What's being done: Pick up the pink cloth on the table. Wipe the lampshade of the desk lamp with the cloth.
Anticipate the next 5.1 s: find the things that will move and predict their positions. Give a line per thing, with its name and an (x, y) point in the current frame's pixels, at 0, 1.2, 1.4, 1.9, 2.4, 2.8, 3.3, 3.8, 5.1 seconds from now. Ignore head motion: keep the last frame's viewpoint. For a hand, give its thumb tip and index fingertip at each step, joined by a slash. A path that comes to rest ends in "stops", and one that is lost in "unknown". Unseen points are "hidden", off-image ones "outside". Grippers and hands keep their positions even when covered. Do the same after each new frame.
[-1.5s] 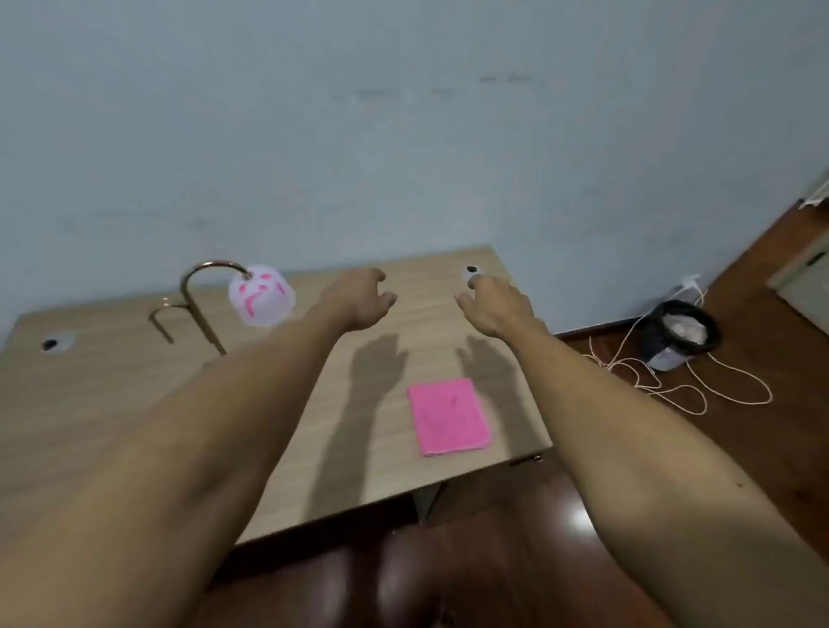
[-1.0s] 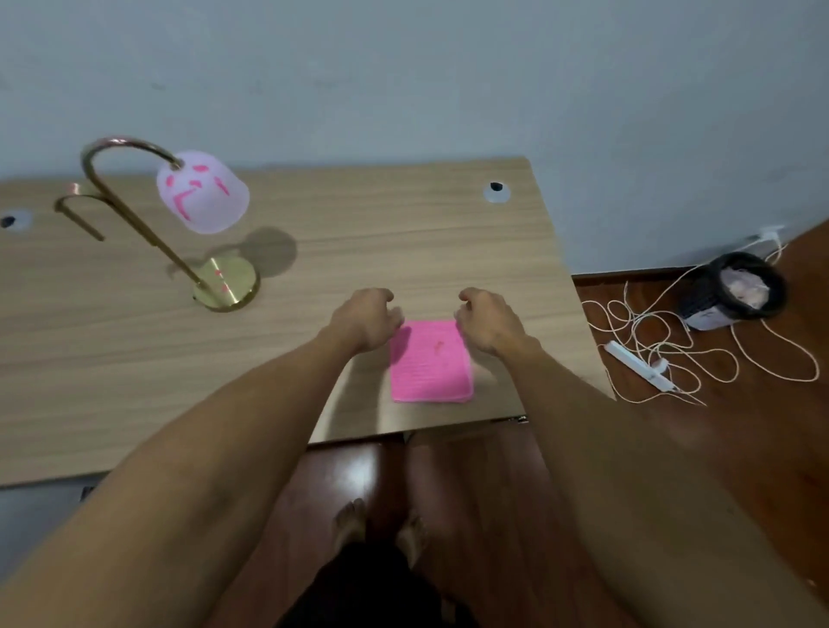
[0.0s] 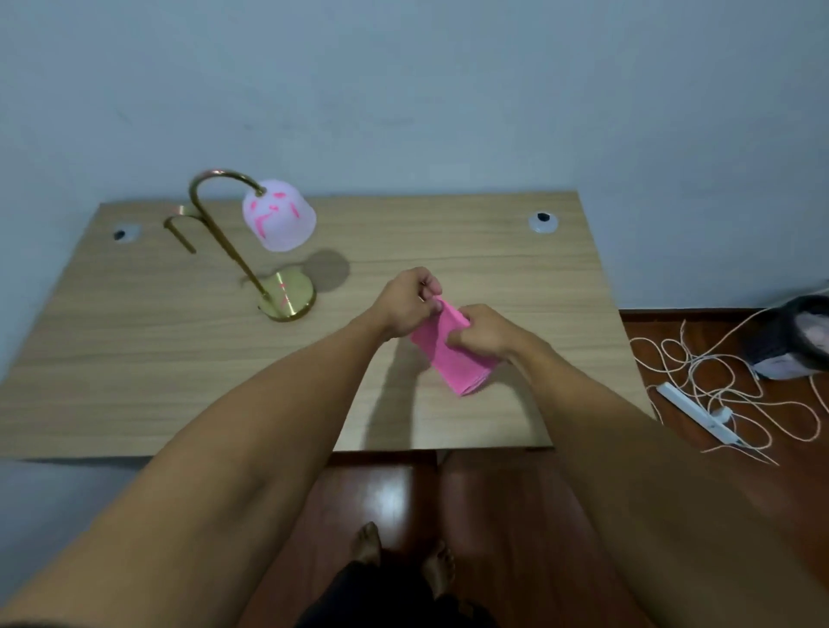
pink cloth: (452, 350) (262, 194) (278, 190) (279, 195) (261, 195) (256, 173) (266, 202) (247, 197) (269, 253)
left hand: (433, 307)/(436, 297) (189, 194)/(200, 197) (189, 192)/(194, 209) (188, 192)/(195, 209) (191, 192)/(198, 205) stops
right hand: (454, 338)/(448, 332) (236, 191)/(279, 178) (266, 199)/(292, 197) (268, 192)/(284, 184) (250, 208)/(280, 183) (251, 197)/(268, 170) (253, 217)/(282, 196) (236, 241)/(239, 196) (269, 287)/(267, 252)

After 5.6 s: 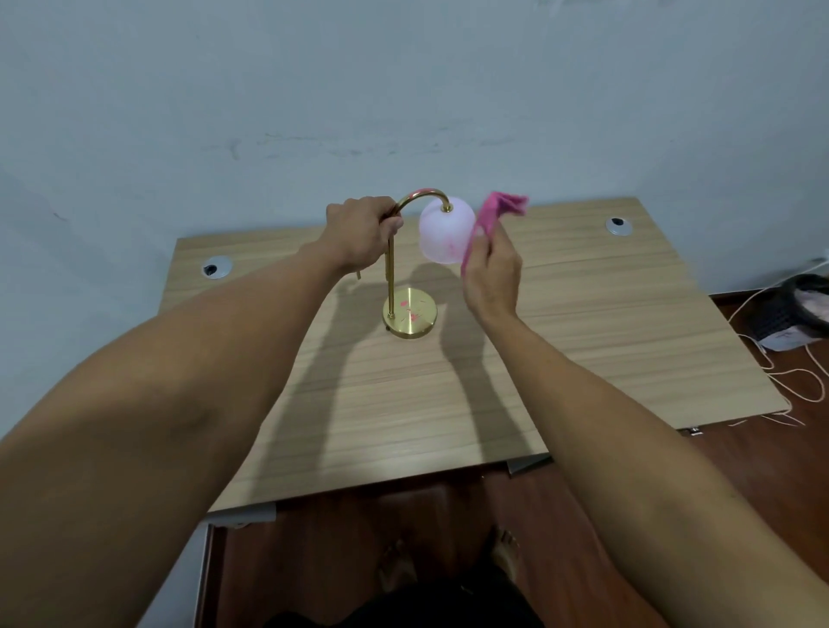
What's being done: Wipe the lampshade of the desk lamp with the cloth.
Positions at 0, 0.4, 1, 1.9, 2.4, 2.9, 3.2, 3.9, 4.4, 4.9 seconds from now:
pink cloth: (492, 220) (454, 245) (497, 221) (460, 227) (459, 219) (460, 269) (467, 293) (443, 211) (453, 256) (477, 329)
right hand: (484, 232)/(484, 208) (447, 297)/(451, 258) (495, 230)/(493, 218) (445, 263)/(458, 229) (453, 236)/(459, 205) (454, 296)/(462, 257) (493, 282)/(483, 283) (426, 249)/(431, 219) (455, 308)/(440, 267) (507, 285)/(498, 299)

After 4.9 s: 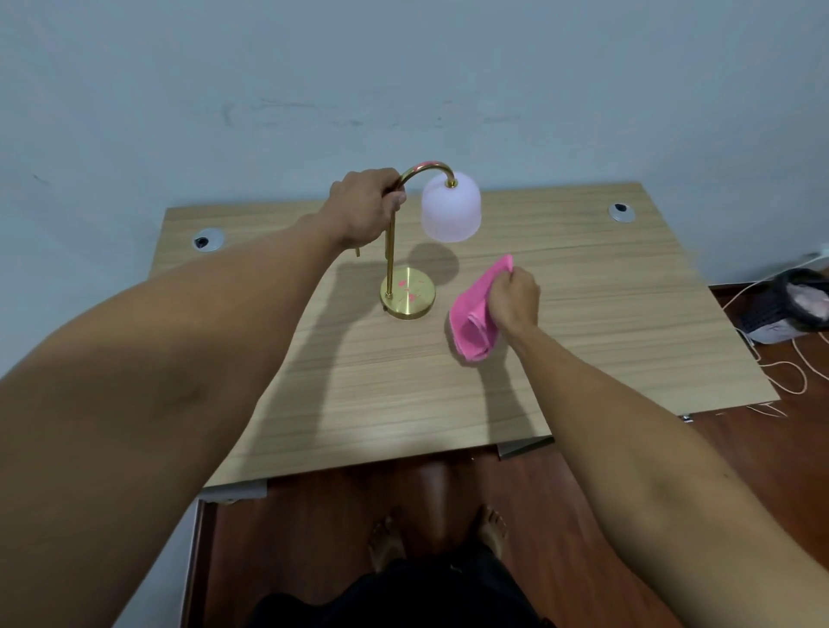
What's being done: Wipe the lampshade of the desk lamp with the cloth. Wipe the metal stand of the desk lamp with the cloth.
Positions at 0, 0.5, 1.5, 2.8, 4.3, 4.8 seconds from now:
pink cloth: (478, 312) (464, 182) (443, 182) (454, 185) (455, 186) (445, 182)
left hand: (394, 193)/(396, 205) (395, 192)/(396, 204) (398, 195)/(396, 210) (402, 199)/(397, 211) (398, 213)/(387, 213) (392, 217)/(392, 212)
right hand: (511, 267)/(500, 282) (457, 207)/(458, 174) (414, 202)/(403, 168) (436, 212)/(431, 169) (415, 186)/(409, 169) (413, 193)/(402, 179)

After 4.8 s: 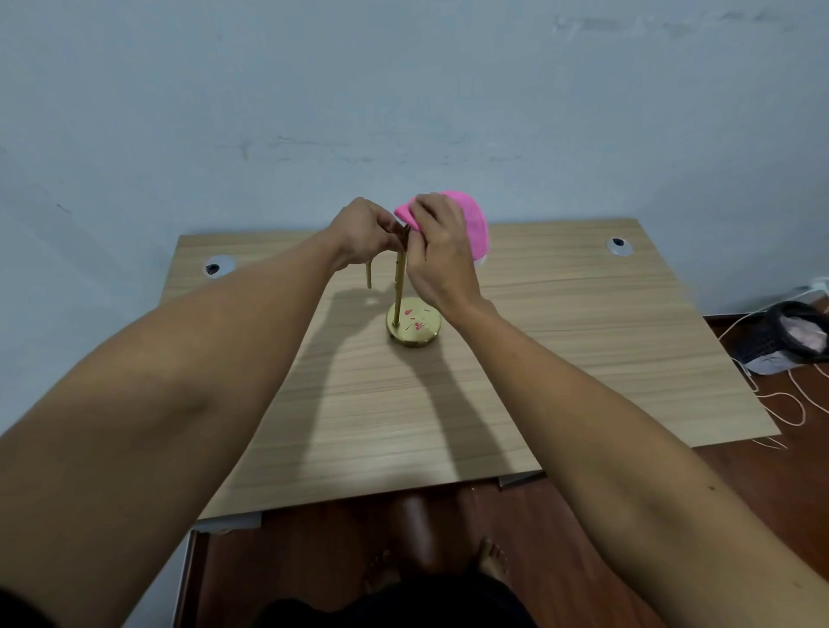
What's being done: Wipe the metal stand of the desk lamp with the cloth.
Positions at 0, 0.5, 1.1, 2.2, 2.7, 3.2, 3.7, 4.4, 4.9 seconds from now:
pink cloth: (455, 221) (423, 207) (444, 226) (421, 272) (396, 253) (396, 257) (396, 256) (423, 278) (400, 252)
left hand: (402, 252)/(402, 247) (377, 283)/(369, 277) (377, 279)/(372, 278) (371, 276)/(365, 278) (368, 285)/(368, 285) (367, 289)/(363, 286) (364, 286)/(365, 283) (377, 283)/(368, 283) (367, 293)/(367, 287)
right hand: (424, 231)/(413, 218) (432, 212)/(412, 207) (420, 244)/(415, 215) (442, 255)/(430, 247) (391, 291)/(368, 251) (398, 289)/(372, 262) (402, 285)/(373, 263) (450, 270)/(428, 247) (390, 279)/(368, 264)

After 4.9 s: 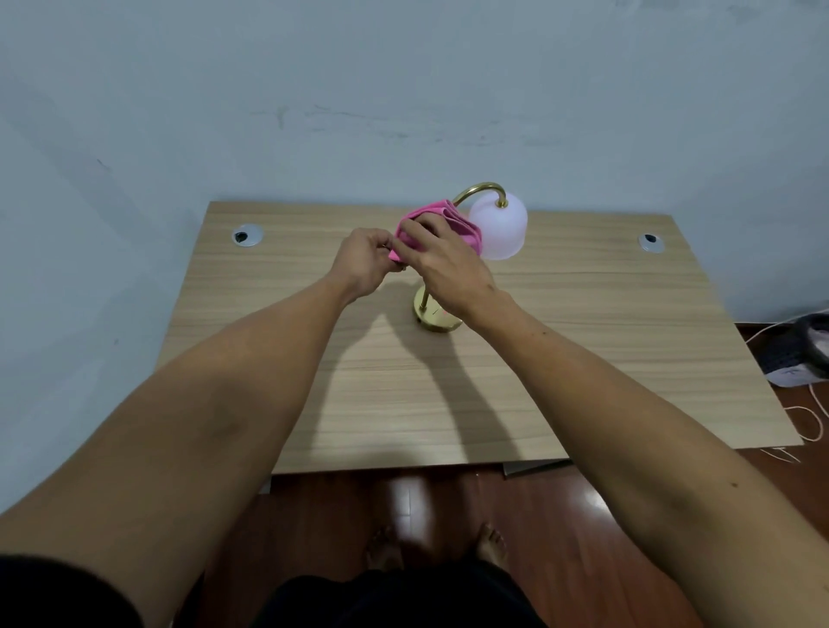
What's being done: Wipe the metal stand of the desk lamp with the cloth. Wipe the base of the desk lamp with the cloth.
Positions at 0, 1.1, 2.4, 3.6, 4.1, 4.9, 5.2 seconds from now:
pink cloth: (439, 229) (460, 268) (436, 237) (518, 288) (460, 290) (463, 286) (463, 284)
left hand: (400, 270)/(400, 263) (413, 265)/(404, 262) (405, 267)/(403, 263) (431, 318)/(406, 301) (443, 315)/(431, 293) (450, 327)/(418, 289) (450, 329)/(415, 290)
right hand: (428, 256)/(405, 240) (467, 287)/(460, 252) (437, 263)/(419, 234) (539, 274)/(530, 279) (438, 316)/(431, 293) (446, 307)/(436, 283) (452, 301)/(438, 285)

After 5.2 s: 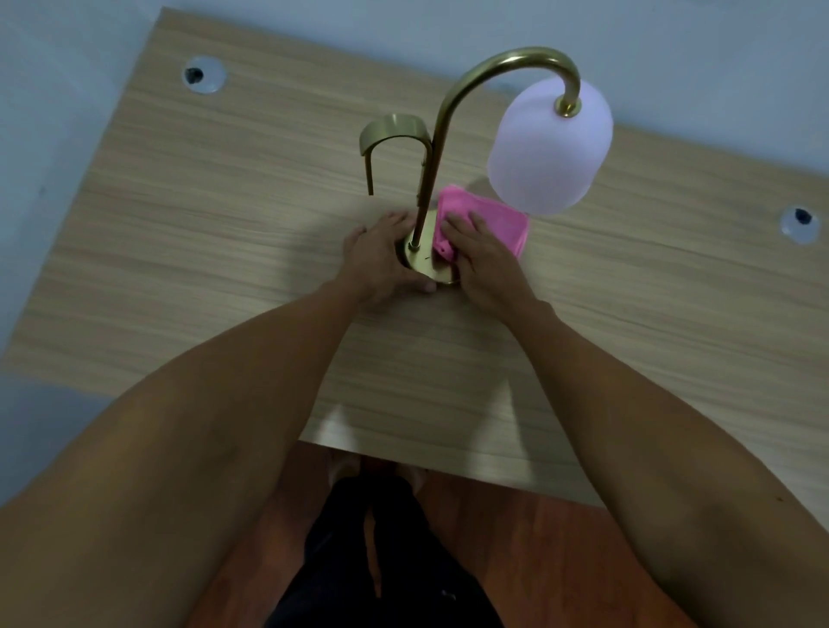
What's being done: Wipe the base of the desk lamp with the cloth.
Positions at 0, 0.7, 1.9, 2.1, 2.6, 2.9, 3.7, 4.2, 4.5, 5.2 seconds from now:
pink cloth: (481, 225) (488, 232) (491, 239) (474, 240) (477, 240) (475, 254) (482, 259) (493, 237) (470, 245) (469, 247)
left hand: (439, 289)/(414, 215) (439, 289)/(417, 221) (439, 290)/(416, 217) (443, 290)/(420, 219) (424, 248)/(415, 201) (434, 230)/(423, 251) stops
right hand: (456, 247)/(445, 217) (486, 265)/(461, 230) (487, 272)/(464, 239) (462, 278)/(441, 242) (449, 263)/(440, 253) (448, 294)/(441, 254) (470, 299)/(456, 264) (475, 270)/(462, 243) (436, 270)/(434, 249) (455, 288)/(451, 276)

